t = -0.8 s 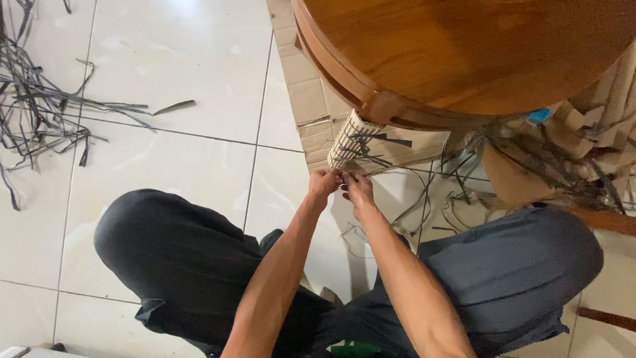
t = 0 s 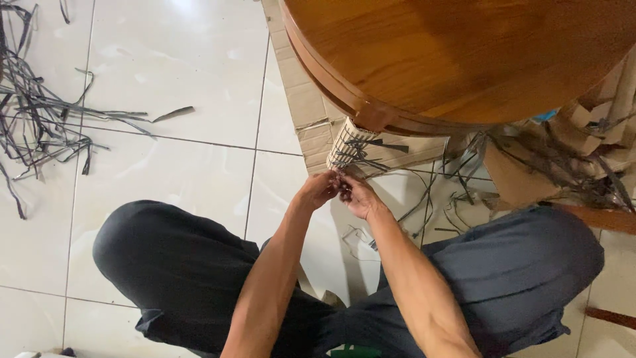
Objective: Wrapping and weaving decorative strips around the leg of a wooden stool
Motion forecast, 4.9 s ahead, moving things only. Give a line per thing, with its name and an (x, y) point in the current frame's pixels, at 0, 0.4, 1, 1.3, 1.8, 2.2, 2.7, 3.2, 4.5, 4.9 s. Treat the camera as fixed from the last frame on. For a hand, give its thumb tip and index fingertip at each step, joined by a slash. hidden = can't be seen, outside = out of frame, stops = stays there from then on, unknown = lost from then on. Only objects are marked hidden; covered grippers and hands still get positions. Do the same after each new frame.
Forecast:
thin dark tying strip: (338, 181) (338, 183) (344, 171) stops
right hand: (339, 174)/(342, 176) (348, 172)/(347, 172) (367, 162)/(366, 160) (368, 167)/(362, 168) (351, 167)/(352, 172) (358, 167)/(357, 161) (352, 160)/(354, 164) (346, 170)/(344, 171) (364, 169)/(370, 157) (349, 170)/(349, 171)

